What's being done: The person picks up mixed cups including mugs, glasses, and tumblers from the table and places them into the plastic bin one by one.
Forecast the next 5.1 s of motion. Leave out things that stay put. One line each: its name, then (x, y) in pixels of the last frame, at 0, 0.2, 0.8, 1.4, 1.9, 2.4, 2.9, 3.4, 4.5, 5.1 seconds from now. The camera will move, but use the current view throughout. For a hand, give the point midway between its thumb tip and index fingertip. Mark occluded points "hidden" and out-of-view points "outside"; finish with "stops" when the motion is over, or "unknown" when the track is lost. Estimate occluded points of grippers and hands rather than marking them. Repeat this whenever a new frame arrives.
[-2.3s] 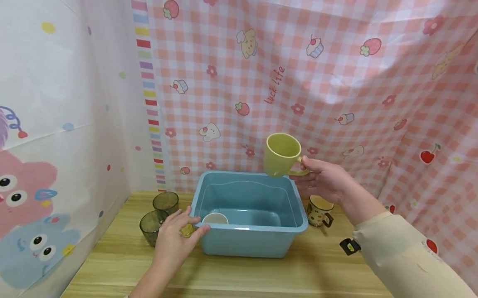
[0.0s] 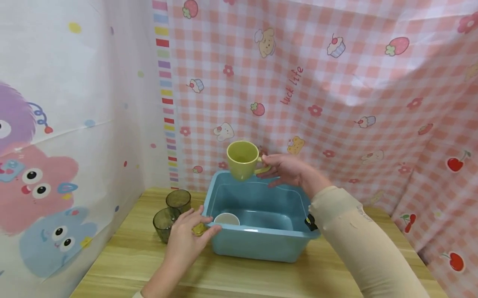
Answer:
green mug: (243, 161) (241, 163) (237, 182) (239, 203) (239, 206) (245, 207) (248, 208) (243, 207) (233, 204) (234, 204)
right hand: (258, 160) (256, 161) (252, 178) (249, 194) (250, 198) (261, 203) (266, 204) (259, 208) (248, 210) (251, 192)

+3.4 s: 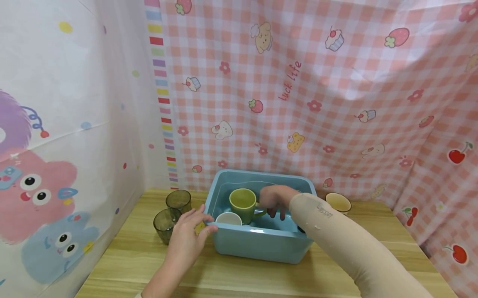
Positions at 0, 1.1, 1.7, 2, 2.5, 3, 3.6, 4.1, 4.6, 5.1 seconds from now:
green mug: (243, 205) (234, 203) stops
right hand: (261, 206) (249, 208) (251, 190) (255, 179) (278, 163) (308, 157) (335, 161) (353, 171) (352, 195) (341, 211)

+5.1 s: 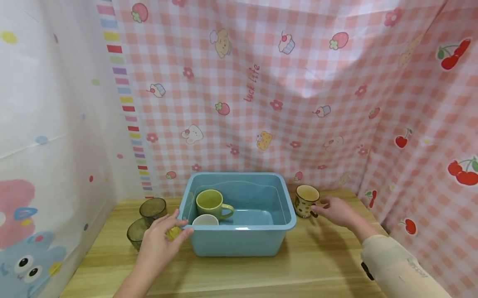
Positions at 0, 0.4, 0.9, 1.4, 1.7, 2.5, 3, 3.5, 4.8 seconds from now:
right hand: (311, 201) (316, 211) (334, 226) (317, 217) (311, 213) (308, 207) stops

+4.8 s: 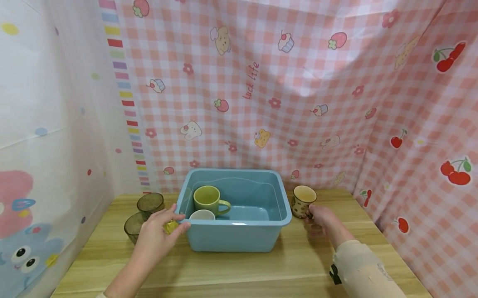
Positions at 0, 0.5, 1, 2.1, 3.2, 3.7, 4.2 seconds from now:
cream patterned mug with brown handle: (303, 202) (303, 202) (302, 202) (306, 198) (308, 193) (308, 193) (311, 191)
right hand: (304, 207) (304, 206) (305, 207) (308, 202) (313, 201) (315, 200) (317, 197)

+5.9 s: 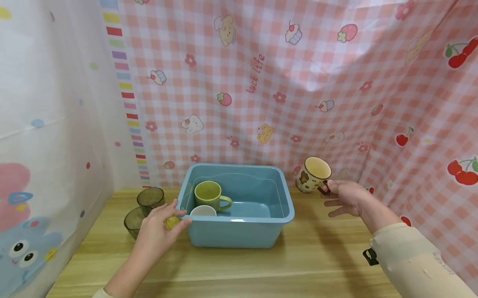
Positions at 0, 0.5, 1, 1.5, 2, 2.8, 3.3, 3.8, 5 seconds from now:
cream patterned mug with brown handle: (313, 175) (310, 171) (303, 167) (295, 163) (285, 163) (274, 164) (272, 165) (262, 166) (254, 170)
right hand: (322, 184) (319, 181) (312, 177) (304, 172) (296, 172) (287, 172) (285, 172) (275, 174) (265, 175)

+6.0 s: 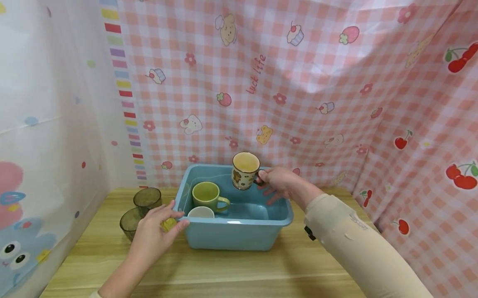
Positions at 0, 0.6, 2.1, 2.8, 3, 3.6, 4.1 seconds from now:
cream patterned mug with brown handle: (245, 171) (242, 176) (236, 187) (240, 203) (238, 207) (238, 213) (239, 216)
right hand: (256, 176) (253, 180) (247, 189) (253, 201) (252, 206) (252, 215) (257, 222)

